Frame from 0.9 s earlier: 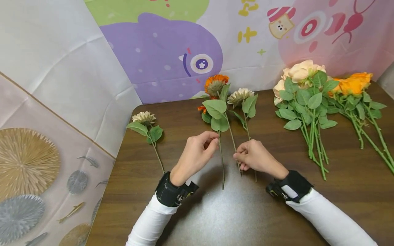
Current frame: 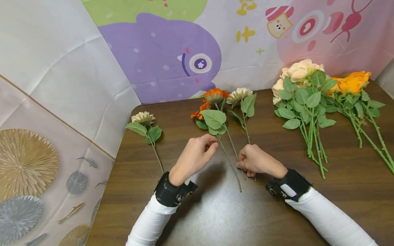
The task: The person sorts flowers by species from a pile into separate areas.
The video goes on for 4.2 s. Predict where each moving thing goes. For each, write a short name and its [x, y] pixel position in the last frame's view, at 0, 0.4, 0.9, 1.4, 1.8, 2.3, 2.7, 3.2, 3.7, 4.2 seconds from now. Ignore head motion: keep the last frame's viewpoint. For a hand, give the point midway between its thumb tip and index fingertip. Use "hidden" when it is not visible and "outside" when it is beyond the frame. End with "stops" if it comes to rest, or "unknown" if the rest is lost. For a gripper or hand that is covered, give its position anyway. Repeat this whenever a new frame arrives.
cream flower with leafy stem: [151, 142] [151, 142] [151, 142] [151, 142] [152, 143] [155, 137] [187, 122] [219, 131] [246, 113] [243, 120]
left hand: [214, 142] [213, 143] [212, 143] [189, 135] [152, 145] [159, 146] [191, 137] [221, 146] [220, 145] [223, 149]
right hand: [235, 165] [235, 169] [233, 182] [229, 176] [237, 159] [237, 158] [225, 162] [220, 170] [244, 144] [244, 146]

